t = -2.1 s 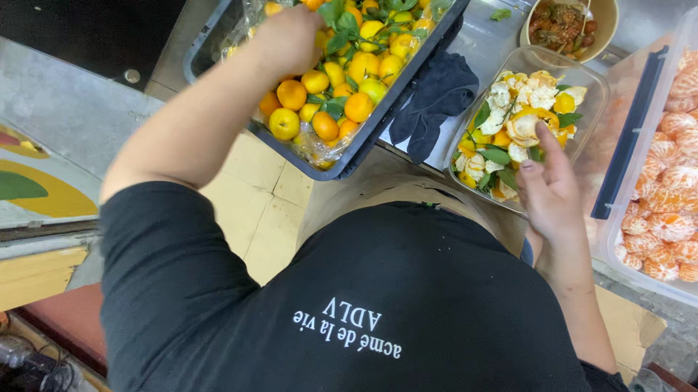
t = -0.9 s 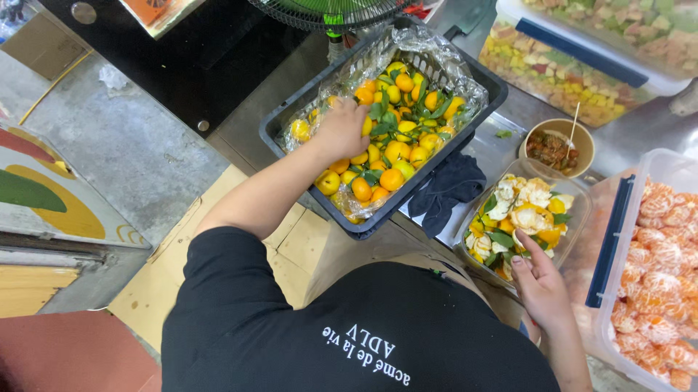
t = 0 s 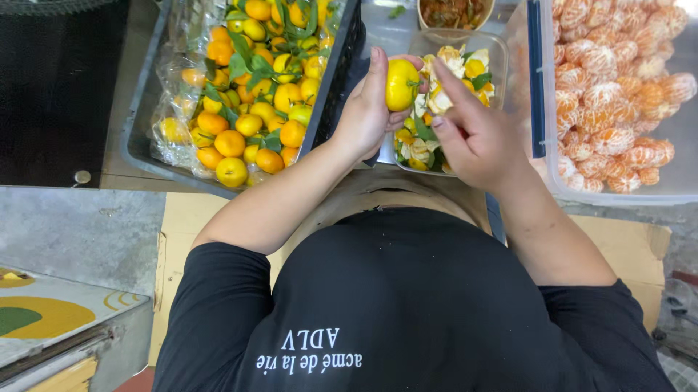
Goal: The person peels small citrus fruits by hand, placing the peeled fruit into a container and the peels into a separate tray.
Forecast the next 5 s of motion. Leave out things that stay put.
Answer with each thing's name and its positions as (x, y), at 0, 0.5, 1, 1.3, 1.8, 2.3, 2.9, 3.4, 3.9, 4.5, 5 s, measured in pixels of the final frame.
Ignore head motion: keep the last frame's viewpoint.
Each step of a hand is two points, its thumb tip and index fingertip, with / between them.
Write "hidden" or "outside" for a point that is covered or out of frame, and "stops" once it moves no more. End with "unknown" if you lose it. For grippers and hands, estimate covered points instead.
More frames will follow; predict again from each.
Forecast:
yellow mandarin: (400, 84) (401, 89) (409, 94) (418, 96) (417, 93) (417, 117) (409, 119) (408, 124) (408, 124) (409, 121) (412, 112)
small red-handled knife: hidden hidden hidden hidden hidden hidden hidden hidden (451, 177) (472, 165) hidden
left hand: (373, 50)/(418, 63) (377, 71)/(410, 61) (396, 79)/(419, 76) (401, 92)/(418, 73) (403, 100)/(411, 67) (398, 100)/(426, 86) (393, 92)/(416, 99) (397, 100)/(411, 111) (391, 106)/(402, 107) (399, 119)/(417, 103) (410, 120)/(417, 94)
right hand: (440, 121)/(444, 61) (425, 117)/(420, 77) (451, 91)/(447, 80) (483, 99)/(483, 84) (442, 99)/(439, 62) (461, 87)/(452, 71) (435, 118)/(418, 91) (432, 115)/(418, 99) (434, 125)/(412, 101) (471, 97)/(454, 81) (449, 128)/(448, 90)

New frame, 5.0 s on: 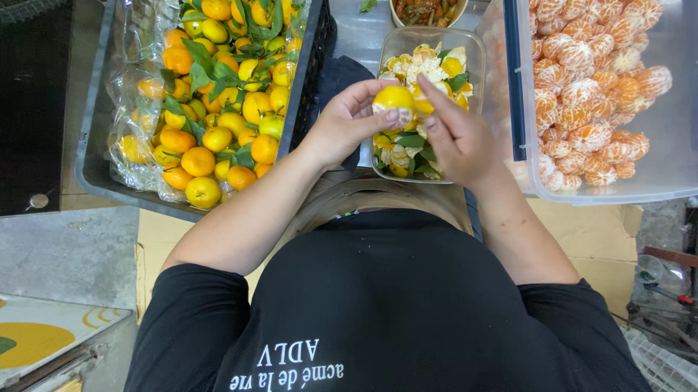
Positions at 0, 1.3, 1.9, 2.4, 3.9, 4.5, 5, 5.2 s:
yellow mandarin: (393, 107) (396, 118) (390, 106) (397, 113) (389, 97) (386, 91) (398, 104) (391, 98)
left hand: (391, 115)/(397, 87) (395, 129)/(405, 105) (396, 124)/(392, 92) (398, 135)/(404, 96) (397, 124)/(390, 76) (391, 112)/(385, 66) (387, 112)/(407, 90) (387, 112)/(401, 80)
right hand: (431, 121)/(428, 81) (437, 94)/(424, 81) (422, 123)/(413, 81) (437, 101)/(411, 94) (416, 117)/(403, 80) (416, 107)/(407, 68) (450, 85)/(439, 74) (442, 106)/(448, 65)

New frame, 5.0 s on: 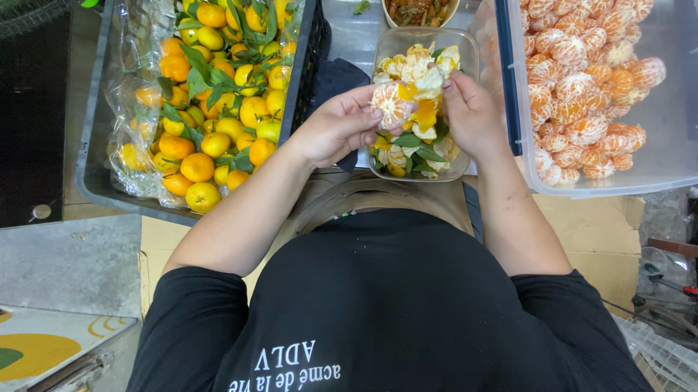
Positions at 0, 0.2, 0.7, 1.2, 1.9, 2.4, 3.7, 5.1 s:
orange mandarin: (176, 147) (176, 147) (176, 147) hidden hidden (112, 92) (368, 107) (373, 89)
left hand: (379, 112)/(399, 90) (381, 112)/(393, 80) (389, 115)/(410, 81) outside (205, 133)/(183, 107) (165, 94)/(145, 57) (367, 50)/(399, 83) (373, 91)/(376, 55)
right hand: (442, 84)/(431, 74) (434, 105)/(439, 64) (450, 90)/(438, 73) (419, 124)/(421, 89) (416, 134)/(409, 109) (424, 130)/(411, 106) (398, 103)/(388, 83) (401, 89)/(395, 59)

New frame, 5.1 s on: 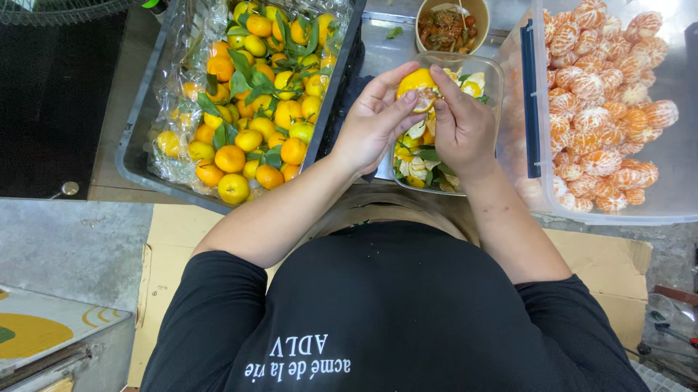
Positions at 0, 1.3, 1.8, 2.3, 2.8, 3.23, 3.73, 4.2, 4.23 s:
orange mandarin: (419, 89) (404, 121) (396, 107) (403, 122) (414, 108) (414, 115) (412, 116) (400, 126) (401, 127)
left hand: (410, 98)/(416, 67) (416, 119)/(415, 93) (403, 122)/(394, 89) (411, 142)/(403, 88) (406, 111)/(418, 89) (410, 119)/(422, 106) (409, 124)/(420, 99) (396, 133)/(411, 118) (396, 134)/(411, 118)
right hand: (438, 98)/(437, 69) (441, 122)/(425, 107) (473, 108)/(471, 88) (425, 129)/(413, 105) (466, 107)/(458, 89) (470, 104)/(476, 79) (447, 114)/(434, 100) (433, 127)/(428, 98) (432, 129)/(425, 100)

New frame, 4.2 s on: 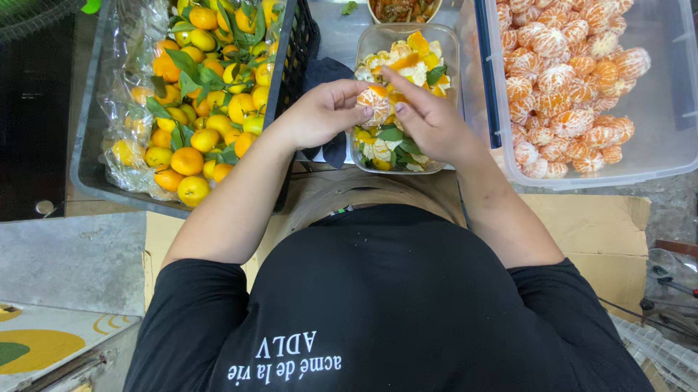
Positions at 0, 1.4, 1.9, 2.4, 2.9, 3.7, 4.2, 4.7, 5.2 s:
yellow-orange mandarin: (203, 19) hidden outside (319, 114) (342, 121) (383, 86) (396, 111) (372, 111) (371, 116)
small red-handled knife: hidden hidden hidden (374, 137) hidden hidden (453, 165) (446, 171) (439, 176)
left hand: (369, 113)/(384, 95) outside outside (306, 109)/(340, 84) (330, 118)/(355, 88) (373, 98)/(373, 60) (381, 119)/(388, 85) (383, 110)/(383, 92) (383, 113)/(386, 96)
right hand: (406, 104)/(397, 74) (431, 138)/(428, 111) (429, 120)/(416, 88) (366, 141)/(348, 77) (371, 129)/(351, 105) (433, 102)/(427, 60) (432, 105)/(405, 89) (415, 116)/(395, 99) (425, 108)/(412, 98)

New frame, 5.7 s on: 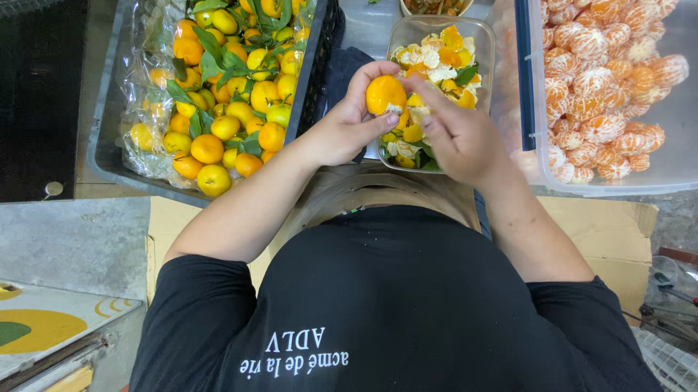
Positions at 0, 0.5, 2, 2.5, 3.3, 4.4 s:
yellow-orange mandarin: (385, 96) (382, 95) (389, 110) (392, 108) (396, 120) (390, 82)
left hand: (396, 119)/(399, 71) (397, 114)/(392, 71) (390, 125)/(401, 81) (393, 120)/(404, 89) (388, 127)/(409, 96) (384, 98)/(394, 68)
right hand: (426, 121)/(417, 81) (406, 109)/(394, 80) (449, 85)/(443, 58) (418, 111)/(405, 89) (443, 83)/(438, 68) (440, 123)/(441, 91)

